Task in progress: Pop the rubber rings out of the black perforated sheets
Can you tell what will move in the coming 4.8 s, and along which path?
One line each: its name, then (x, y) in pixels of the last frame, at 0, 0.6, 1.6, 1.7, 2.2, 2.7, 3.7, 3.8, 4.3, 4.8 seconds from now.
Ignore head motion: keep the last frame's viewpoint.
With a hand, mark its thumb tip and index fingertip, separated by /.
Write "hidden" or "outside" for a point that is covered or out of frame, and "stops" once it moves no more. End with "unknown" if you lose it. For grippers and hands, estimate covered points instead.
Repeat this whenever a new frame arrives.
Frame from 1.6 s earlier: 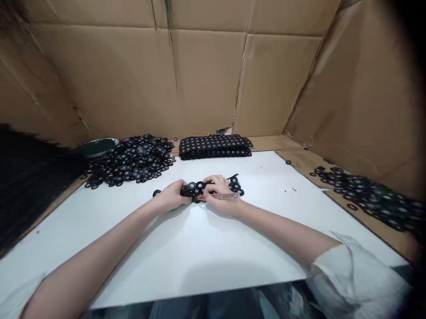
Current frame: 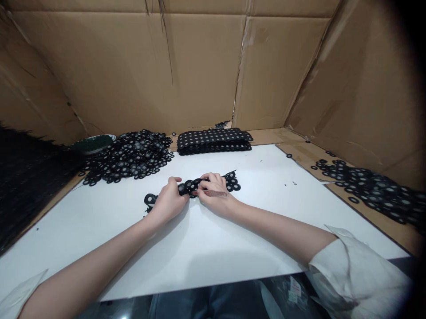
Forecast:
slim pink craft knife: (214, 193) (219, 188) (219, 186) (216, 192) (217, 186) (220, 186) (220, 190) stops
left hand: (188, 193)/(181, 180) (184, 185)/(178, 186) (192, 182)/(190, 184) (191, 181)/(190, 186) (190, 188)/(187, 181) (192, 190)/(184, 192) (191, 188)/(189, 184) (192, 197)/(189, 189) (193, 198)/(186, 198) (193, 196)/(186, 200)
right hand: (199, 190)/(200, 196) (201, 185)/(204, 195) (202, 181)/(203, 189) (200, 184)/(203, 190) (200, 181)/(207, 192) (202, 185)/(205, 196) (201, 188)/(207, 197) stops

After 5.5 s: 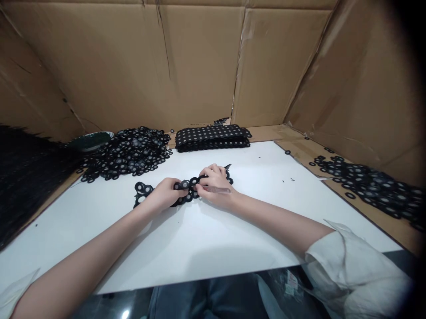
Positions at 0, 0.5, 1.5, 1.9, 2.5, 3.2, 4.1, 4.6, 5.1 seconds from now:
black perforated rubber ring sheet: (190, 189) (188, 178) stops
slim pink craft knife: (216, 190) (226, 193) (219, 182) (220, 180) (220, 185) (218, 183) (225, 177) (217, 185) (225, 174)
left hand: (192, 191)/(185, 194) (186, 184)/(184, 185) (185, 176)/(188, 180) (184, 178)/(184, 179) (189, 186)/(186, 187) (194, 186)/(187, 189) (192, 195)/(191, 193) (194, 192)/(191, 193) (193, 189)/(182, 191)
right hand: (197, 186)/(203, 195) (207, 182)/(209, 190) (202, 176)/(206, 189) (204, 175)/(206, 188) (202, 181)/(206, 190) (201, 179)/(208, 189) (209, 182)/(213, 189) (204, 183)/(209, 192) (205, 173)/(209, 184)

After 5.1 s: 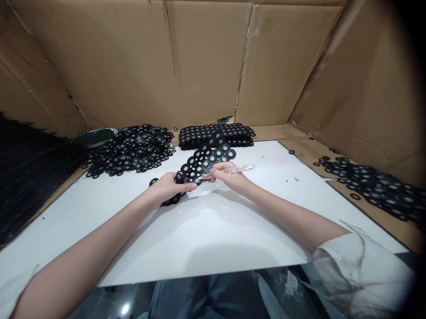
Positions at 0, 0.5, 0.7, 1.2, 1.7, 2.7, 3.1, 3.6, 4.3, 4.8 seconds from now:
slim pink craft knife: (230, 171) (227, 181) (224, 185) (228, 183) (228, 177) (225, 183) (232, 171) (229, 179) (227, 184) (221, 195)
left hand: (198, 186)/(186, 188) (197, 183)/(190, 183) (195, 183)/(188, 187) (199, 179)/(193, 189) (197, 178)/(195, 179) (202, 179)/(197, 188) (193, 171)/(192, 176) (192, 177)/(192, 178) (197, 179)/(198, 178) (198, 179)/(198, 181)
right hand: (210, 171)/(214, 181) (209, 177)/(212, 180) (207, 181)/(210, 182) (208, 178)/(215, 181) (209, 172)/(215, 177) (208, 178)/(214, 181) (214, 167)/(221, 172) (208, 174)/(215, 178) (207, 176)/(212, 182) (204, 182)/(207, 185)

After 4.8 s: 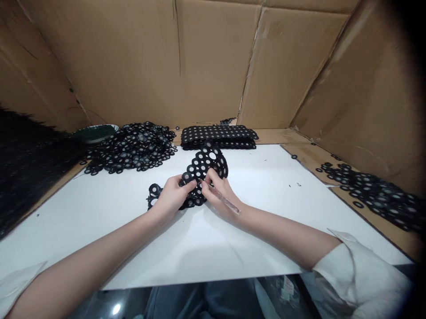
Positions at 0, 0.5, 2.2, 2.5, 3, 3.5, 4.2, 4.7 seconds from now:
slim pink craft knife: (222, 198) (226, 184) (227, 181) (234, 177) (230, 186) (231, 183) (223, 184) (234, 179)
left hand: (199, 180)/(199, 183) (200, 178)/(199, 178) (196, 177)/(195, 181) (193, 178)/(194, 169) (196, 174)/(195, 178) (194, 174)/(195, 179) (198, 178)/(199, 183) (200, 182)/(196, 180)
right hand: (206, 184)/(209, 187) (209, 176)/(213, 181) (206, 172)/(212, 179) (213, 167)/(219, 176) (209, 174)/(212, 181) (210, 174)/(214, 182) (204, 175)/(207, 182) (210, 177)/(219, 182)

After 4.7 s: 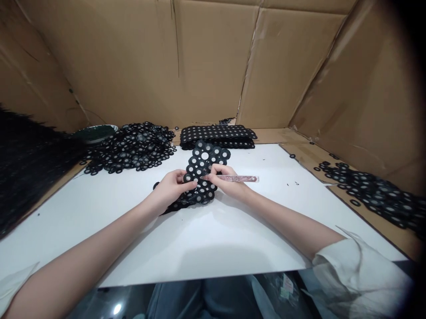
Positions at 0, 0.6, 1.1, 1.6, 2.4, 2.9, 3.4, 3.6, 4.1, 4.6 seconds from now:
black perforated rubber ring sheet: (198, 179) (197, 176) (193, 183) (192, 184) (191, 182) (190, 181) stops
left hand: (199, 181)/(195, 179) (201, 182)/(200, 182) (199, 184)/(196, 182) (197, 180)/(195, 179) (196, 179)/(194, 178) (194, 177)/(194, 176) stops
right hand: (209, 176)/(218, 180) (204, 176)/(210, 182) (211, 177)/(219, 180) (210, 174)/(217, 179) (207, 174)/(215, 181) (207, 173)/(214, 183) (209, 171)/(211, 180) (209, 170)/(209, 180) (209, 168)/(209, 176) (211, 166)/(208, 174)

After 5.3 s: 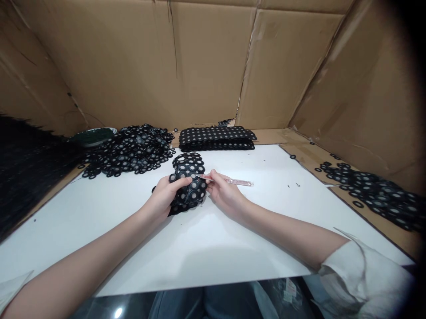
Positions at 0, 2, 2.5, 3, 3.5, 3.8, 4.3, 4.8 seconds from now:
slim pink craft knife: (228, 181) (290, 153) (257, 156) (236, 178) (230, 190) (234, 181) (227, 186) (217, 167)
left hand: (193, 179)/(194, 178) (192, 179)/(193, 178) (191, 179)/(192, 177) (193, 180)/(196, 180) (198, 184)/(199, 184) (199, 187)/(201, 184) (200, 185)/(199, 184) (201, 189)/(199, 189)
right hand: (211, 169)/(206, 176) (280, 145)/(276, 150) (247, 142)/(240, 155) (211, 173)/(215, 176) (207, 176)/(213, 183) (208, 175)/(213, 182) (214, 175)/(210, 175) (204, 183)/(205, 185)

